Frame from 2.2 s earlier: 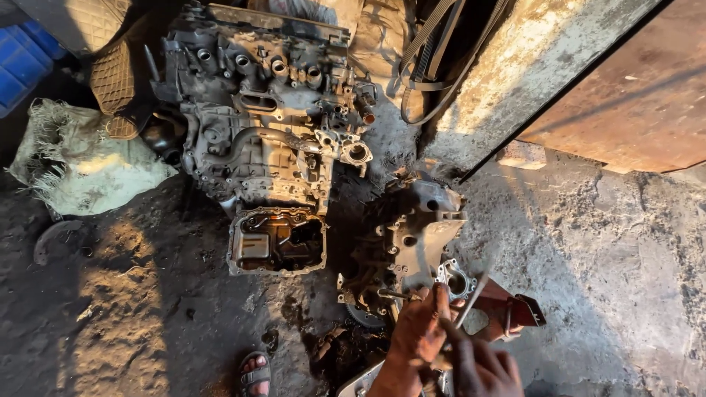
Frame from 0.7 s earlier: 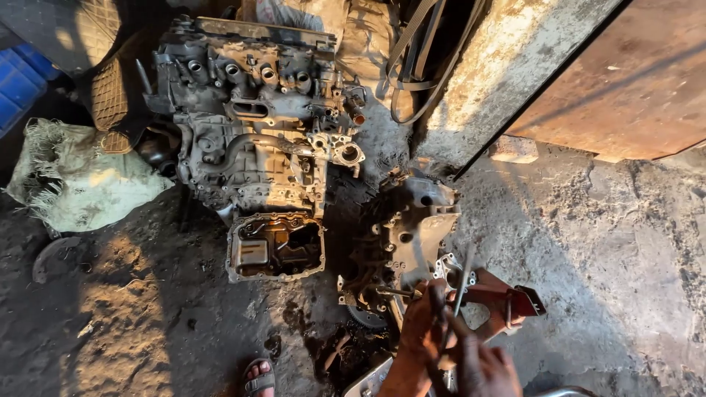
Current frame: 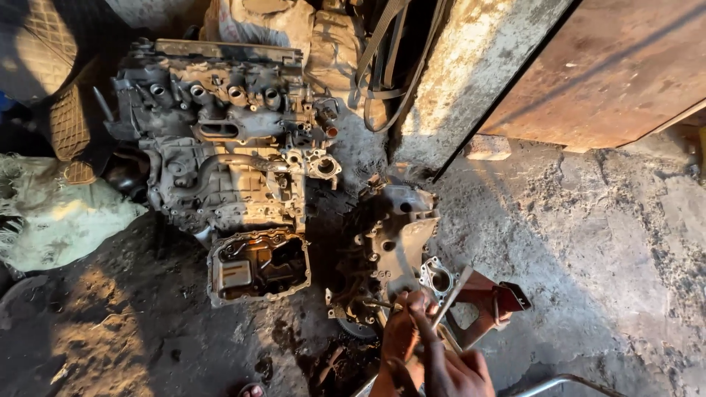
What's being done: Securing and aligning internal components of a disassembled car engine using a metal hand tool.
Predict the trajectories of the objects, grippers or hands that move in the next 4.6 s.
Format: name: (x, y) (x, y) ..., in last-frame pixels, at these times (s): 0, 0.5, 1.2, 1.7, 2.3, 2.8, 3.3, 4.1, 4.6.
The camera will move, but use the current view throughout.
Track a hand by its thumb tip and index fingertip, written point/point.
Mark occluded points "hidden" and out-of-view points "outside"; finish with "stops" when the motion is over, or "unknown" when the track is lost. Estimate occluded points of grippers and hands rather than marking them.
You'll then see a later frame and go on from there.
metal T-handle socket wrench: (437, 320) (446, 326) (441, 331) (435, 313) (426, 315) (421, 316) (437, 318) (423, 328) (417, 322)
left hand: (426, 319)/(426, 312) (431, 309)/(430, 302) (430, 314)/(415, 302) (424, 313)/(414, 295) (428, 313)/(422, 297) (424, 313)/(423, 305) (429, 313)/(422, 286) (431, 309)/(424, 300) (438, 343)/(439, 310)
right hand: (399, 362)/(418, 306) (435, 337)/(458, 285) (426, 363)/(444, 312) (449, 315)/(465, 280) (440, 300)/(445, 262) (415, 350)/(399, 288) (441, 366)/(435, 318) (431, 310)/(429, 306) (441, 305)/(432, 305)

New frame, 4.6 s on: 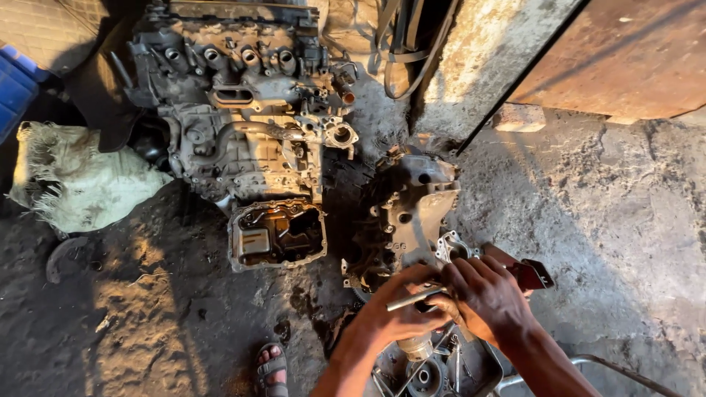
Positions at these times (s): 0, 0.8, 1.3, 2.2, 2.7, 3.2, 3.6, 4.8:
metal T-handle socket wrench: (432, 292) (428, 278) (424, 272) (428, 271) (430, 266) (448, 266) (445, 281) (441, 316)
left hand: (453, 314)/(456, 281) (429, 248)/(432, 275) (428, 238)/(422, 249) (437, 235)/(429, 256) (430, 247)/(420, 255) (446, 278)/(452, 271) (437, 303)/(440, 296) (432, 326)/(429, 315)
right hand: (458, 277)/(448, 277) (422, 285)/(447, 295) (420, 275)/(441, 296) (418, 271)/(440, 302) (418, 264)/(436, 297) (450, 282)/(458, 299) (449, 292)/(462, 306) (421, 338)/(431, 274)

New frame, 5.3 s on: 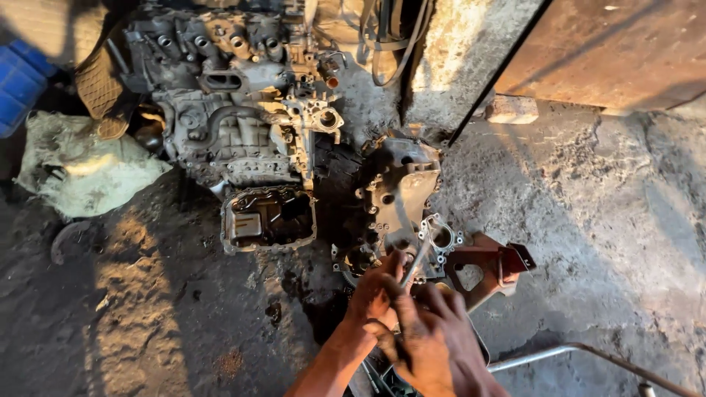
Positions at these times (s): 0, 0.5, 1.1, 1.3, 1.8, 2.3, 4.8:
metal T-handle socket wrench: (404, 283) (418, 275) (414, 280) (409, 285) (404, 275) (417, 270) (409, 251)
left hand: (392, 260)/(409, 274) (403, 265)/(400, 260) (412, 281)/(403, 255) (402, 266)/(413, 273) (402, 277)/(391, 262) (415, 288)/(416, 278) (418, 272)/(422, 255)
right hand: (369, 330)/(384, 269) (427, 319)/(436, 259) (424, 296)/(442, 258) (393, 336)/(392, 273) (415, 274)/(433, 252) (413, 255)/(428, 233) (377, 262)/(399, 215)

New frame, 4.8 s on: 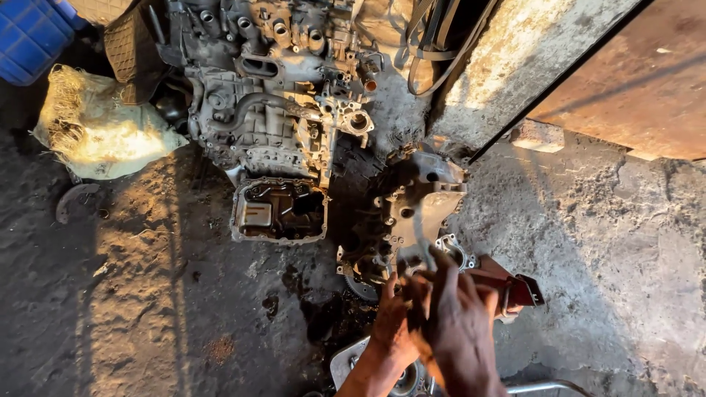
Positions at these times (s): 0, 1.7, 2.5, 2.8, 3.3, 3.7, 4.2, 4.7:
metal T-handle socket wrench: (435, 287) (429, 293) (418, 288) (413, 284) (427, 278) (428, 280) stops
left hand: (437, 306)/(443, 289) (428, 296)/(421, 314) (410, 235)/(410, 273) (407, 226)/(411, 265) (429, 224)/(430, 267) (443, 225)/(428, 250) (450, 231)/(435, 265) (455, 232)/(448, 273)
right hand: (404, 298)/(435, 253) (410, 290)/(443, 309) (409, 302)/(410, 286) (415, 289)/(419, 315) (420, 292)/(426, 319) (423, 286)/(408, 293) (425, 289)/(418, 317) (426, 289)/(416, 317)

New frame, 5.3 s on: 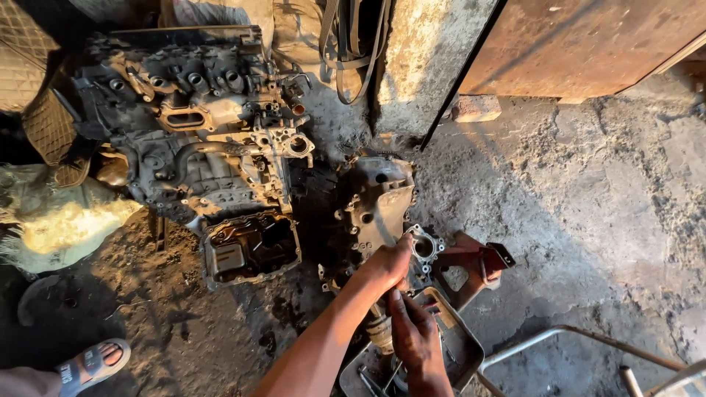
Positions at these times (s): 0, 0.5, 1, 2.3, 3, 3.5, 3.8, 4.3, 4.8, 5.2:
metal T-handle socket wrench: (398, 282) (407, 291) (430, 291) (441, 323) (446, 319) (453, 318) (438, 318) (455, 320) (455, 322) (440, 324)
left hand: (406, 233)/(401, 270) (387, 301)/(398, 296) (406, 312)/(411, 296) (450, 327)/(459, 308) (445, 344)/(449, 320) (443, 318)/(441, 300) (454, 328)/(455, 297) (442, 323)/(444, 300) (443, 328)/(434, 302) (438, 318)/(436, 309)
right hand: (389, 293)/(383, 320) (398, 304)/(403, 317) (423, 306)/(433, 319) (407, 335)/(411, 285) (396, 346)/(398, 294) (446, 392)/(455, 327) (416, 320)/(418, 270) (419, 364)/(434, 316) (456, 327)/(473, 287) (383, 336)/(402, 283)

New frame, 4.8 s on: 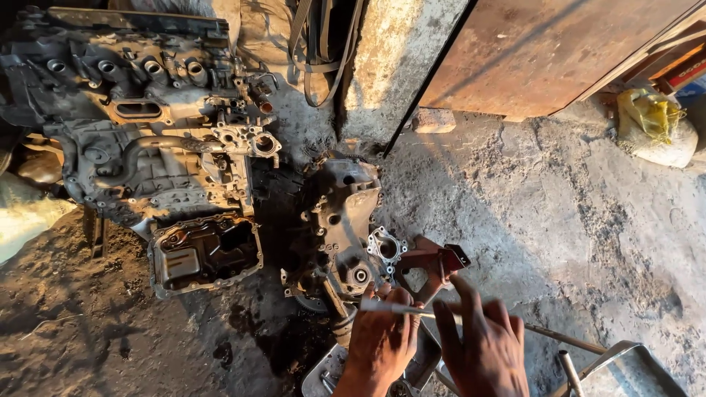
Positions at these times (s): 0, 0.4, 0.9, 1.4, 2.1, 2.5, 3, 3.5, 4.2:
metal T-handle socket wrench: (427, 313) (412, 317) (417, 306) (410, 308) (416, 309) (420, 307) (422, 298) (424, 303) (427, 316)
left hand: (414, 321)/(406, 295) (408, 314)/(406, 305) (412, 323)/(404, 298) (404, 312)/(402, 283) (415, 314)/(406, 295) (413, 318)/(406, 303) (413, 306)/(403, 304) (404, 312)/(398, 313) (417, 313)/(401, 284)
right hand: (429, 316)/(444, 278) (362, 327)/(380, 275) (402, 343)/(423, 299) (394, 280)/(409, 237) (412, 312)/(425, 311) (416, 311)/(433, 336) (420, 302)/(407, 327) (430, 300)/(411, 335) (412, 323)/(416, 268)

